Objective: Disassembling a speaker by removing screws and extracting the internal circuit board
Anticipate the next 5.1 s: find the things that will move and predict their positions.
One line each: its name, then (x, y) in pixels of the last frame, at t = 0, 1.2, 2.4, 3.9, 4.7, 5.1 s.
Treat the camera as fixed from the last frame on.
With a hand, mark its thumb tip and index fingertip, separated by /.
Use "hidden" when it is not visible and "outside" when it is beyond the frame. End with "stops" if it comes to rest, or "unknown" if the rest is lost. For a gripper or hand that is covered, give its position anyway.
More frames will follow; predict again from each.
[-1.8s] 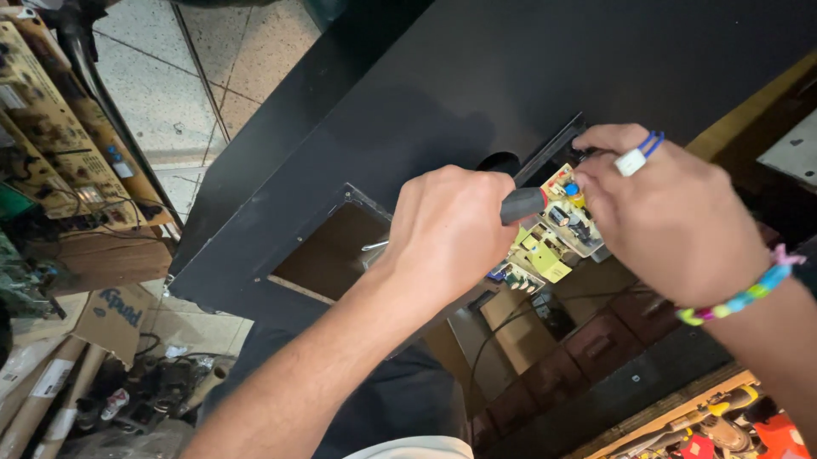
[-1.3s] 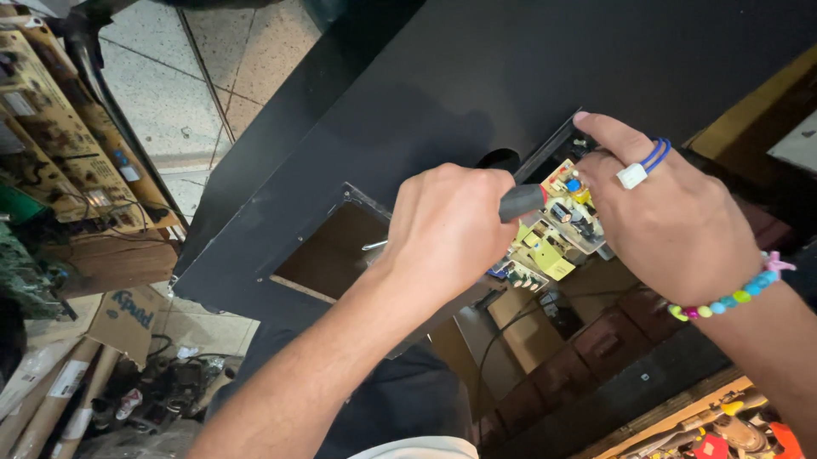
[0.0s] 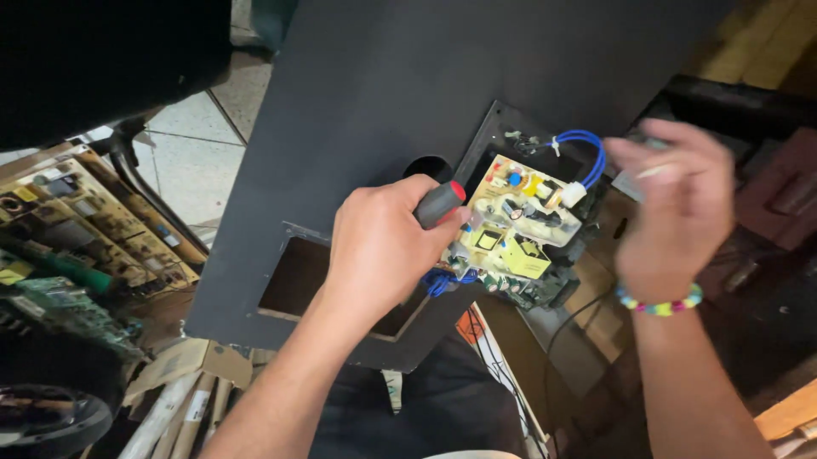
red and black screwdriver: (421, 217) (480, 283) (502, 291) (575, 276) (416, 294) (423, 255)
circuit board on black plate with blue wires: (517, 223) (515, 229) (509, 228) (510, 235) (504, 237) (489, 239)
left hand: (464, 212)/(436, 220) (492, 298)/(473, 285) (509, 312)/(487, 263) (583, 278)/(587, 256) (446, 286)/(421, 278) (476, 254)/(433, 218)
right hand: (667, 170)/(645, 171) (530, 191)/(535, 174) (530, 195)/(530, 168) (541, 199)/(536, 169) (556, 177)/(613, 118) (522, 210)/(569, 200)

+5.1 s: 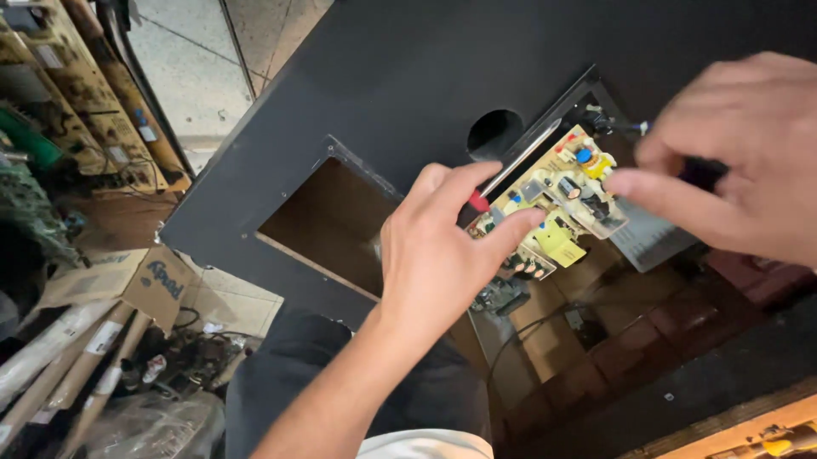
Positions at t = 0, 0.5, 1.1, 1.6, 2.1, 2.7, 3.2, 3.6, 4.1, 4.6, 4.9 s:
red and black screwdriver: (472, 205) (473, 204) (473, 205) (473, 205) (473, 201) (482, 196) (475, 189) (439, 212) (402, 330) (440, 264) (483, 223)
circuit board on black plate with blue wires: (551, 204) (550, 207) (553, 208) (555, 206) (570, 198) (572, 197) (568, 195) (578, 198) (566, 202) stops
left hand: (537, 216)/(496, 167) (524, 216)/(500, 177) (528, 218)/(499, 177) (528, 218)/(499, 176) (530, 212)/(510, 172) (531, 209)/(511, 170) (514, 182)/(492, 156) (457, 233)/(425, 183) (420, 405)/(285, 325) (468, 284)/(429, 247) (522, 232)/(479, 198)
right hand: (604, 179)/(655, 180) (576, 150)/(561, 110) (609, 159)/(566, 128) (590, 145)/(577, 117) (615, 146)/(605, 119) (661, 127)/(655, 109) (677, 130)/(688, 97) (672, 164)/(686, 113) (683, 204)/(723, 165) (647, 195)/(731, 149) (657, 175)/(746, 129)

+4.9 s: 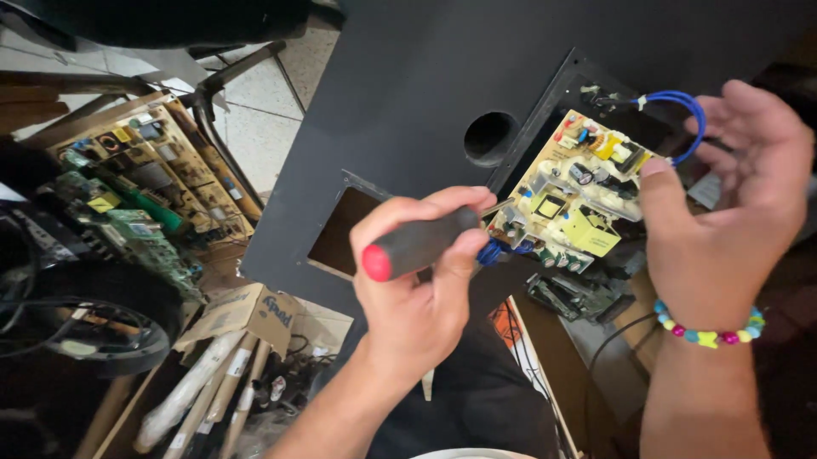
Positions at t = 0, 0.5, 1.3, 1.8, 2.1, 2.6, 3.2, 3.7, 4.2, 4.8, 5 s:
red and black screwdriver: (437, 236) (435, 277) (496, 330) (507, 129) (504, 122) (500, 115) (509, 117) (512, 116) (491, 128) (477, 295) (477, 303)
circuit board on black plate with blue wires: (577, 191) (573, 189) (574, 188) (571, 189) (561, 187) (565, 186) (573, 188) (577, 189) (584, 189) (579, 184) (578, 183)
left hand: (475, 238)/(428, 216) (461, 279)/(428, 265) (508, 330)/(523, 308) (550, 148)/(515, 159) (538, 153)/(520, 150) (538, 144)/(516, 142) (544, 149)/(522, 146) (547, 152)/(524, 148) (530, 148)/(521, 143) (499, 286)/(476, 273) (513, 296)/(495, 279)
right hand: (658, 155)/(734, 93) (651, 173)/(712, 124) (532, 288)/(522, 254) (501, 263)/(510, 247) (505, 245)/(506, 244) (552, 228)/(518, 260) (553, 228)/(519, 256) (482, 273)/(484, 265) (480, 302)/(484, 281) (497, 295)/(492, 277) (496, 293)/(492, 278)

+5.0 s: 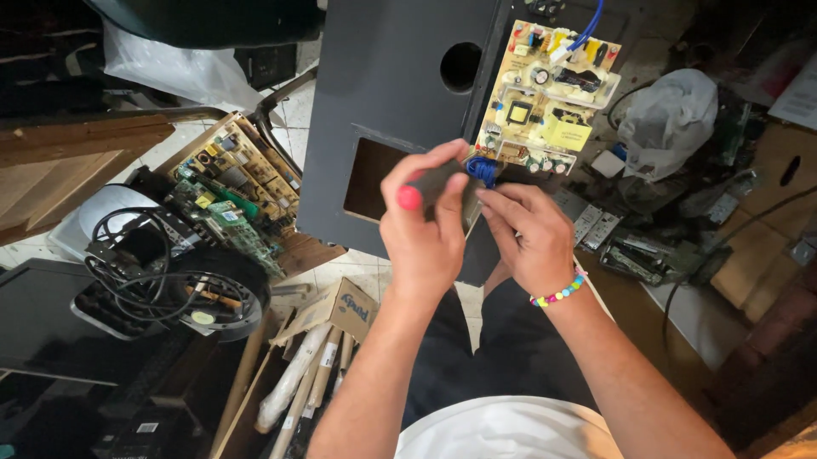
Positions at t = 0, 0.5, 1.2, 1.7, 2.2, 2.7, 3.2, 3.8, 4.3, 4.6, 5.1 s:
red and black screwdriver: (434, 182) (446, 190) (461, 200) (460, 186) (455, 198) (461, 195) (468, 192) (465, 195) (462, 197) (456, 203) (448, 212)
left hand: (463, 175)/(442, 160) (485, 209)/(487, 173) (471, 191)/(472, 174) (477, 177)/(471, 169) (471, 176)/(465, 168) (455, 190)/(460, 166) (465, 188)/(476, 169) (481, 183)/(478, 158) (475, 183)/(480, 160) (484, 184)/(470, 153) (459, 198)/(465, 168)
right hand: (487, 206)/(480, 192) (428, 284)/(451, 217) (434, 207)/(498, 211) (483, 235)/(472, 239) (430, 250)/(480, 246) (435, 235)/(413, 199) (455, 272)/(426, 232) (459, 264)/(452, 218) (447, 250)/(453, 205) (454, 231)/(436, 197) (453, 239)/(464, 193)

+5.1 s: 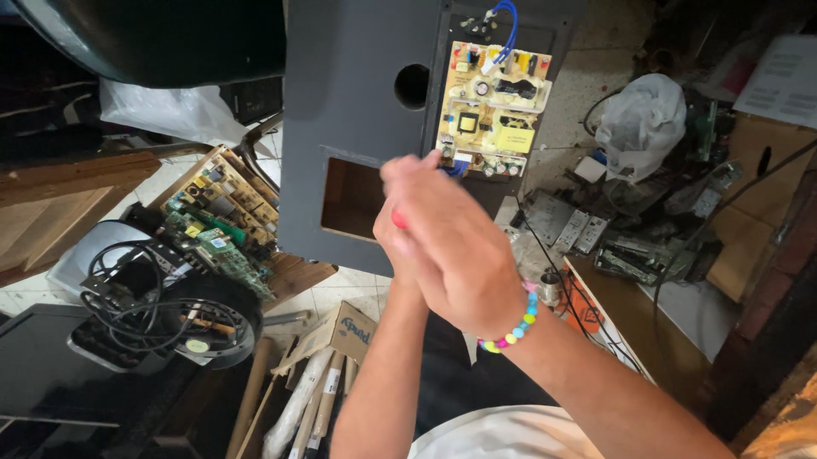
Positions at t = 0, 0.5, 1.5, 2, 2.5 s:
red and black screwdriver: (403, 214) (391, 225) (410, 14) (454, 37) (452, 44)
left hand: (421, 203)/(424, 175) (444, 196)/(430, 201) (451, 34)/(437, 23) (449, 49)/(442, 51) (423, 69)/(429, 62)
right hand: (402, 235)/(401, 190) (453, 203)/(467, 169) unknown

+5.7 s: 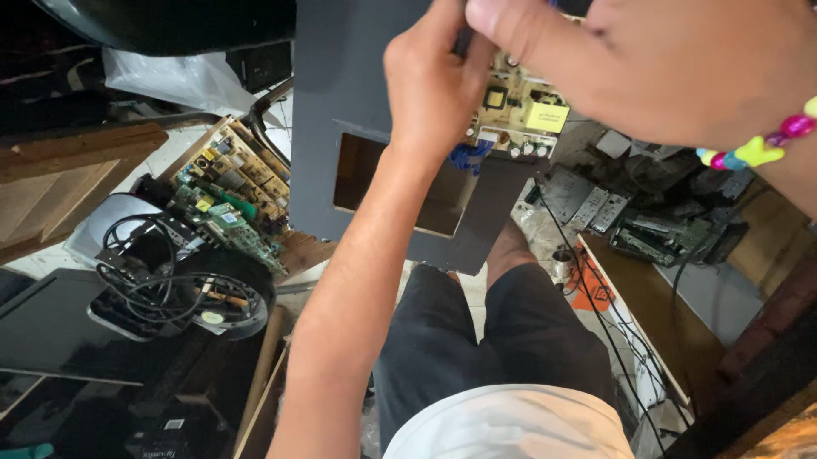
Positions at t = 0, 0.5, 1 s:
red and black screwdriver: (465, 38) (409, 41) (407, 55)
left hand: (485, 25)/(480, 12) (484, 22)/(471, 9) (454, 28)/(435, 13)

